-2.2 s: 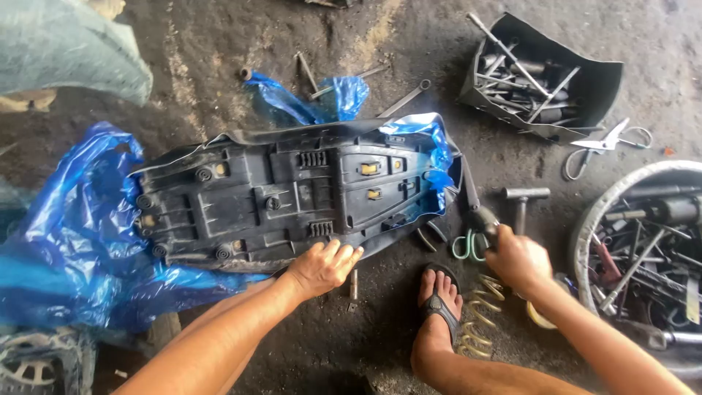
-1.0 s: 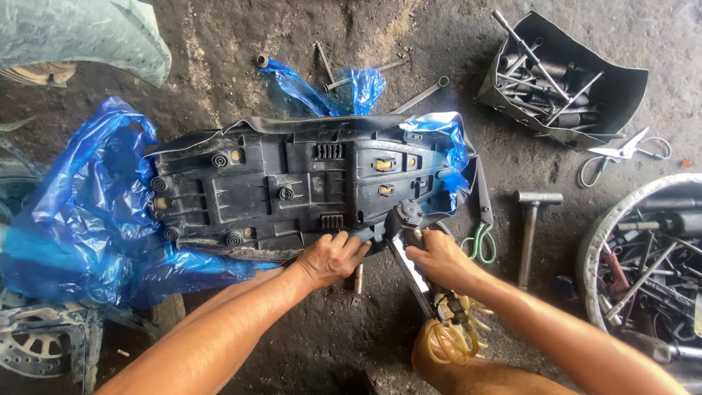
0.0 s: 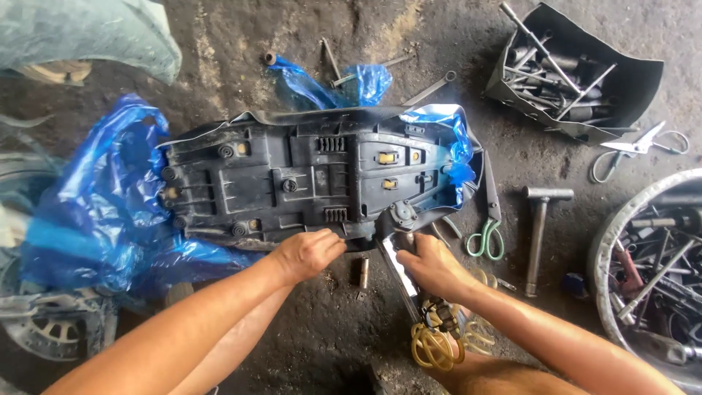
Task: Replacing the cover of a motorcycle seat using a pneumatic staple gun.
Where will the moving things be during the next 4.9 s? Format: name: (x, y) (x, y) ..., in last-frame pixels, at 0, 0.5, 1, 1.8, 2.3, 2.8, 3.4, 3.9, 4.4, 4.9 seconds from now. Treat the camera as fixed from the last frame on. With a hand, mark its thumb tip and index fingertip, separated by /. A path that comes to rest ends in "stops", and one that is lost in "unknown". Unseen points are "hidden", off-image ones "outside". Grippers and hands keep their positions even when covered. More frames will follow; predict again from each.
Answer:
motorcycle seat with black cover and blue plastic liner: (313, 181) (311, 182) (312, 184) (316, 181) (318, 175) (319, 164) (350, 201) (349, 191) (356, 184) (356, 175)
pneumatic staple gun with coiled hose: (410, 255) (393, 261) (387, 260) (542, 248) (510, 264) stops
left hand: (334, 252)/(341, 246) (333, 250)/(340, 246) (329, 250)/(335, 247) (332, 259)/(327, 244) (297, 251)/(314, 224) (248, 236)/(248, 234) (248, 134)/(239, 137) (332, 202)/(311, 142) (323, 174)/(276, 103) (252, 144)/(239, 124)
right hand: (402, 252)/(411, 257) (384, 257)/(394, 259) (378, 254)/(389, 256) (529, 255)/(539, 244) (489, 241)/(498, 235) (369, 230)/(366, 211) (396, 129)/(400, 116) (366, 108)/(376, 110) (369, 107)/(380, 114) (434, 125)/(468, 115)

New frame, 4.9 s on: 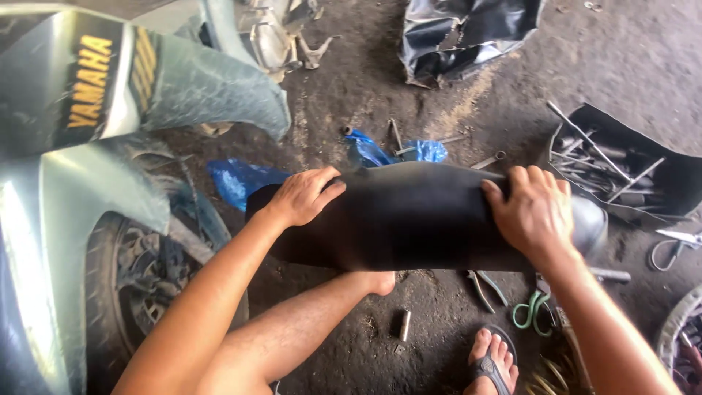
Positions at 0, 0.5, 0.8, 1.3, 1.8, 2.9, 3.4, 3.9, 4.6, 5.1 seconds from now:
motorcycle seat with black cover and blue plastic liner: (417, 219) (412, 222) (411, 220) (409, 212) (399, 207) (393, 210) (397, 206) (393, 207) (397, 208) (391, 204)
left hand: (343, 188)/(335, 176) (337, 172)/(318, 190) (324, 172)/(309, 187) (475, 214)/(476, 163) (526, 179)/(484, 156) (500, 135)/(482, 140) (512, 156)/(479, 135) (516, 134)/(479, 146) (523, 152)/(510, 140) (507, 136)/(487, 128)
right hand: (483, 186)/(513, 182) (508, 181)/(526, 194) (535, 182)/(549, 193) (522, 170)/(530, 179) (587, 192)/(549, 191) (500, 201)/(481, 190) (529, 201)/(507, 197) (527, 199)/(507, 191) (532, 194)/(514, 182) (523, 187)/(504, 178)

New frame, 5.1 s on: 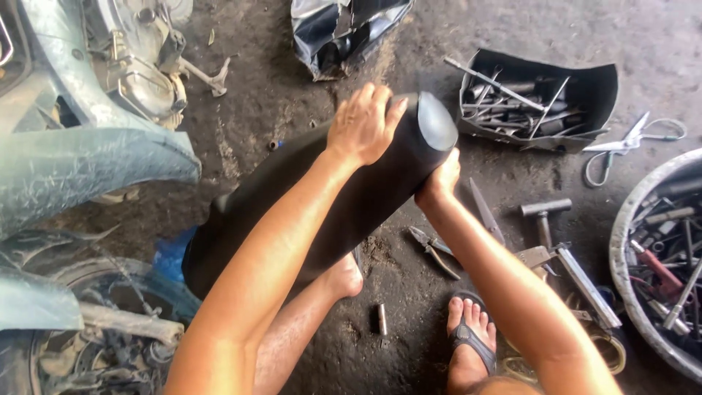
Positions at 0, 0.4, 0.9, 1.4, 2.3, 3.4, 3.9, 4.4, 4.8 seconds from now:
motorcycle seat with black cover and blue plastic liner: (329, 203) (336, 206) (332, 229) (329, 236) (350, 264) (312, 237) (281, 240) stops
pneumatic staple gun with coiled hose: (557, 278) (557, 278) (557, 278) (557, 278) (557, 278) (557, 278) (557, 278) (584, 278) (498, 286)
left hand: (405, 101)/(388, 98) (412, 111)/(396, 107) (435, 233)/(427, 143) (434, 253)/(415, 178) (465, 329)/(466, 310) (421, 300)/(441, 283) (414, 293)/(432, 276) (425, 288)/(435, 273) (427, 288)/(436, 277)
right hand: (455, 141)/(436, 137) (461, 151)/(442, 145) (454, 188)/(442, 179) (462, 195)/(431, 186) (464, 203)/(455, 244) (411, 234)/(406, 218) (525, 223)/(537, 212) (554, 287)/(592, 251) (487, 295)/(495, 295)

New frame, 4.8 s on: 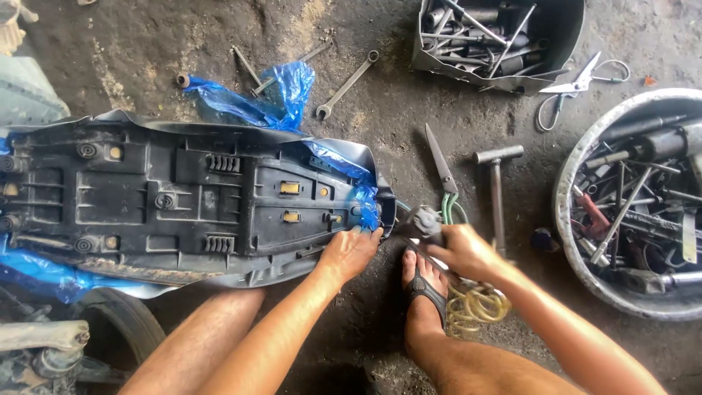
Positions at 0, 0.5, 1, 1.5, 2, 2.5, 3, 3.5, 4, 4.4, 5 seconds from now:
motorcycle seat with black cover and blue plastic liner: (197, 204) (192, 201) (192, 199) (191, 196) (188, 200) (191, 199) (190, 195) (192, 197) (256, 188) (263, 191) (279, 223)
pneumatic staple gun with coiled hose: (439, 241) (420, 235) (414, 231) (415, 232) (422, 236) (411, 229) (405, 226) (440, 216) (478, 222) (479, 237) (479, 237)
left hand: (367, 242)/(375, 230) (364, 242)/(376, 228) (361, 244)/(367, 237) (363, 243)/(367, 237) (362, 241)/(374, 229) (364, 242)/(368, 236) (361, 241)/(369, 235) (336, 264)/(348, 245) (307, 250)/(337, 232) (307, 257)/(308, 234) (299, 201)/(311, 147)
right hand: (428, 250)/(434, 247) (415, 243)/(422, 236) (408, 240)/(416, 235) (404, 241)/(412, 237) (415, 244)/(421, 240) (401, 240)/(409, 235) (395, 241)/(403, 233) (434, 230)/(442, 212) (443, 212)/(453, 184) (357, 240)/(346, 223) (404, 155)/(411, 138)

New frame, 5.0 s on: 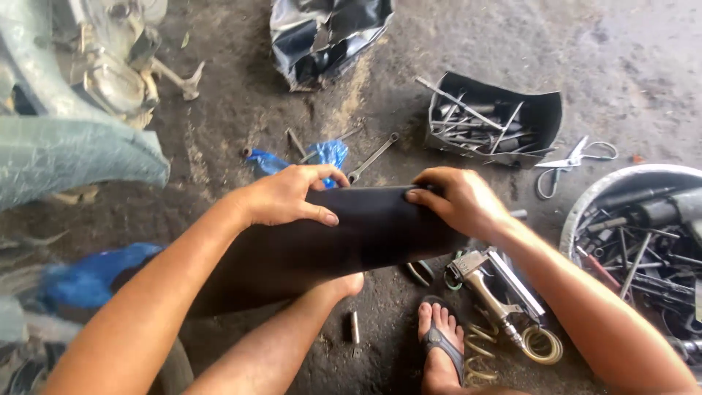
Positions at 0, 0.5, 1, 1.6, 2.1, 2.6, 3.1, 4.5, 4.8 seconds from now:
motorcycle seat with black cover and blue plastic liner: (318, 244) (293, 237) (286, 240) (300, 240) (298, 258) (305, 236) (285, 226) stops
pneumatic staple gun with coiled hose: (491, 283) (491, 283) (491, 283) (491, 283) (491, 283) (491, 283) (492, 262) (461, 275) (457, 273)
left hand: (335, 224)/(344, 189) (366, 218)/(345, 171) (369, 188)/(340, 177) (336, 210)/(346, 182) (344, 245)/(362, 221) (380, 275)/(412, 265) (391, 291)/(403, 281) stops
right hand: (412, 194)/(418, 184) (383, 175)/(397, 170) (372, 164)/(392, 173) (367, 185)/(386, 177) (389, 239)/(404, 210) (412, 278)/(421, 263) (453, 275)/(461, 255) (459, 276)/(464, 283) (455, 275)/(459, 279)

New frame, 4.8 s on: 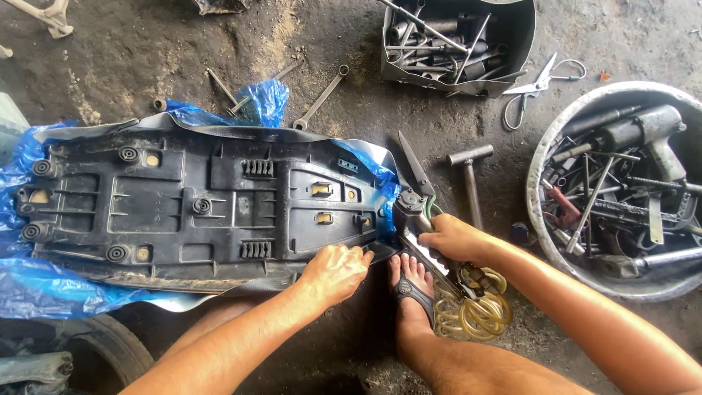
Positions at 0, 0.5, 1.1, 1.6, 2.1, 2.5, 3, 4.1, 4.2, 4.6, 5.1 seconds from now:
motorcycle seat with black cover and blue plastic liner: (214, 208) (214, 208) (219, 205) (218, 206) (220, 203) (219, 206) (214, 206) (232, 191) stops
pneumatic staple gun with coiled hose: (424, 237) (430, 235) (421, 245) (420, 247) (412, 251) (417, 250) (402, 253) (391, 260) (391, 260) (384, 256) (372, 262)
left hand: (359, 267)/(365, 255) (358, 267)/(364, 256) (360, 268)/(361, 261) (358, 268)/(361, 260) (355, 269)/(355, 264) (353, 266)/(353, 263) (340, 270)/(351, 253) (312, 275)/(324, 271) (311, 275)/(321, 272) (309, 270)/(323, 251) (309, 269)/(321, 248)
right hand: (423, 241)/(426, 244) (427, 245)/(429, 250) (416, 246)/(416, 254) (418, 251)/(416, 257) (406, 254)/(407, 262) (411, 244)/(412, 249) (395, 251)/(395, 262) (381, 257)/(384, 264) (380, 258)/(384, 264) (379, 253)/(379, 265) (364, 258)/(368, 262)

